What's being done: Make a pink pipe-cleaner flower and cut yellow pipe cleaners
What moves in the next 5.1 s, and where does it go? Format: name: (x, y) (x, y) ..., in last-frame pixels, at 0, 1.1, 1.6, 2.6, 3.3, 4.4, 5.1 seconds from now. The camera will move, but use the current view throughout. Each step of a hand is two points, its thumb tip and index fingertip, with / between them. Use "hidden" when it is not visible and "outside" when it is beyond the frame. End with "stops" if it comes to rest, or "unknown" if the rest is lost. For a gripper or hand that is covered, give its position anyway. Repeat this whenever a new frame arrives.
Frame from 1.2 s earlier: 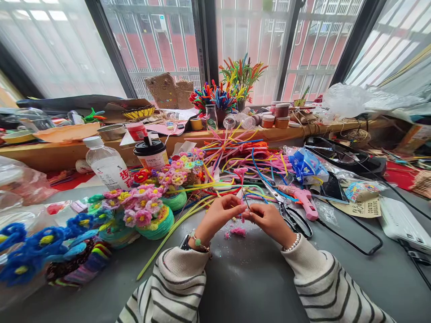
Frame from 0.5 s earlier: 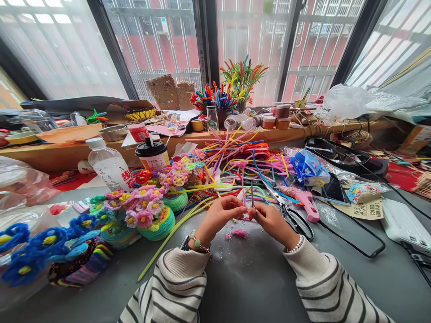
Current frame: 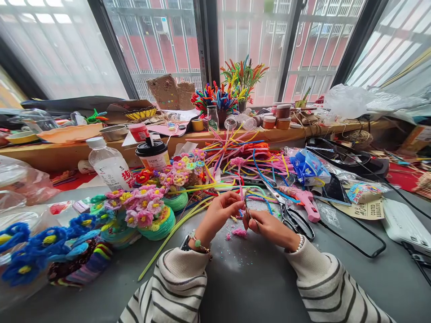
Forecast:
pink pipe-cleaner flower with stem: (237, 162) (235, 158) (238, 162) (233, 159) (239, 163) (270, 179) (258, 169)
small metal scissors: (247, 212) (249, 211) (249, 211) (248, 209) (249, 209) (272, 190) (272, 190)
left hand: (246, 204)/(243, 204) (245, 203)/(243, 203) (247, 206)/(245, 206) (245, 203)/(244, 205) (249, 207)/(246, 208) (256, 219)/(254, 225) (252, 213)/(248, 221)
right hand: (248, 221)/(249, 231) (250, 223)/(254, 231) (246, 219)/(257, 229) (246, 216)/(256, 230) (246, 216)/(256, 228) (263, 195)/(260, 201) (263, 195)/(255, 204)

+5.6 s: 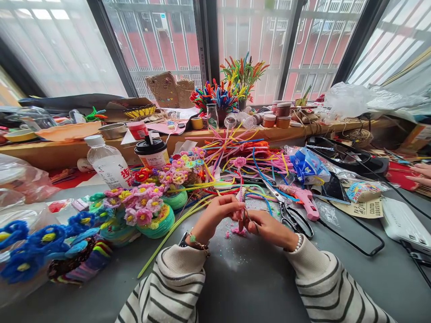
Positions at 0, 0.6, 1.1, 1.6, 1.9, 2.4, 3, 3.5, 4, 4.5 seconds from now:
pink pipe-cleaner flower with stem: (239, 163) (231, 161) (246, 157) (239, 164) (229, 161) (242, 166) (232, 162) (233, 164) (244, 159) (238, 164)
right hand: (250, 224)/(242, 232) (241, 221)/(249, 235) (251, 223)/(246, 234) (246, 222)/(249, 233) (240, 218)/(254, 233) (250, 221)/(247, 236) (243, 218)/(255, 234) (245, 219)/(252, 232) (245, 216)/(253, 232) (248, 217)/(249, 233)

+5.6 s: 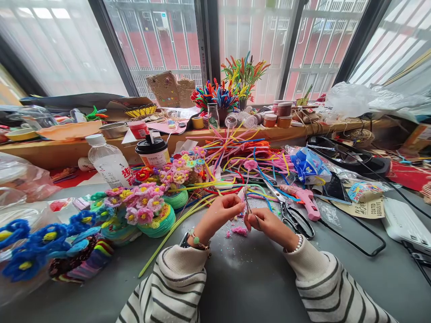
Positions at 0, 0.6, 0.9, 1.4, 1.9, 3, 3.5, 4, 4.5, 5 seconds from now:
pink pipe-cleaner flower with stem: (251, 165) (253, 162) (243, 170) (240, 166) (237, 162) (188, 211) (211, 208) (201, 202) (209, 206) (223, 234)
small metal scissors: (248, 208) (250, 207) (250, 207) (248, 208) (247, 204) (269, 195) (276, 189) (277, 189) (275, 189) (272, 192)
left hand: (246, 205)/(239, 213) (248, 204)/(242, 214) (250, 206)/(243, 214) (251, 210)/(242, 215) (251, 207)/(242, 213) (210, 179)/(211, 171) (199, 179)/(201, 164) (207, 180)/(208, 177) (208, 181)/(208, 177) (249, 209)/(249, 211)
right hand: (247, 215)/(251, 232) (249, 217)/(249, 231) (252, 216)/(248, 228) (248, 219)/(251, 234) (243, 215)/(254, 231) (262, 194)/(261, 211) (270, 189)/(265, 204) (270, 189)/(265, 203) (269, 190)/(265, 204) (253, 201)/(247, 199)

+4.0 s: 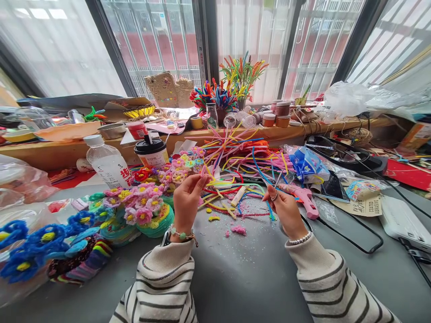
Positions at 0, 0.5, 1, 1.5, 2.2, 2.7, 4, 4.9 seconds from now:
pink pipe-cleaner flower with stem: (200, 201) (208, 205) (222, 233) (236, 235) (235, 233) (234, 233) (234, 232) (233, 236)
small metal scissors: (275, 188) (274, 187) (270, 191) (277, 188) (248, 206) stops
left hand: (205, 179)/(206, 177) (207, 181)/(207, 177) (248, 208)/(248, 210) (253, 215)/(253, 217) (247, 206)/(245, 212) (247, 206)/(243, 212) (244, 204)/(240, 211) (248, 210)/(243, 216)
right hand: (268, 188)/(264, 202) (268, 188)/(263, 202) (251, 200)/(245, 198) (264, 191)/(259, 196) (251, 219)/(239, 224) (246, 215)/(245, 228) (243, 214)/(254, 228) (251, 215)/(247, 228)

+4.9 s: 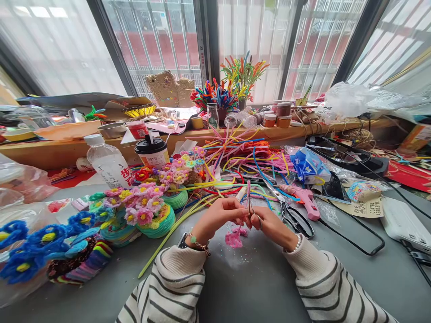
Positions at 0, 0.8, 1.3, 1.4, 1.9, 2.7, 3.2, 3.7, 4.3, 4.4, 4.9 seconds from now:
small metal scissors: (251, 209) (250, 207) (252, 205) (252, 205) (251, 207) (255, 207) (255, 204) (255, 206) (258, 201) (255, 204) (258, 201)
right hand: (252, 217)/(248, 229) (246, 214)/(260, 232) (250, 213)/(261, 230) (250, 212)/(260, 230) (249, 212)/(259, 230) (253, 216)/(261, 230) (248, 211)/(265, 225) (252, 212)/(262, 225) (257, 207)/(257, 221) (254, 211)/(255, 224) (252, 205)/(263, 223)

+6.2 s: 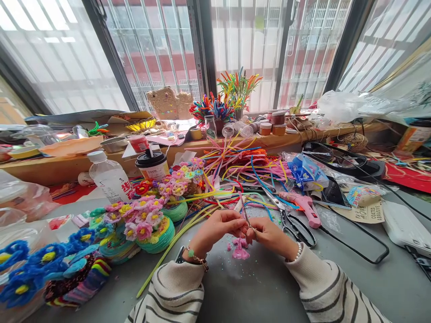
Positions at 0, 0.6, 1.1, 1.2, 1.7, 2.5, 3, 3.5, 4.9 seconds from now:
small metal scissors: (247, 220) (247, 222) (247, 221) (247, 219) (248, 219) (249, 217) (257, 206) (248, 218) (248, 222)
left hand: (248, 222)/(247, 229) (248, 224)/(247, 231) (250, 228)/(248, 235) (250, 226)/(248, 234) (249, 225)/(246, 231) (250, 226)/(250, 233) (246, 219)/(246, 225) (245, 218)/(243, 220) (250, 226)/(247, 229)
right hand: (248, 230)/(250, 246) (248, 231)/(252, 250) (246, 232)/(248, 249) (245, 230)/(251, 250) (249, 226)/(249, 242) (251, 224)/(252, 240) (255, 214)/(257, 234) (247, 228)/(246, 243) (248, 234)/(242, 243)

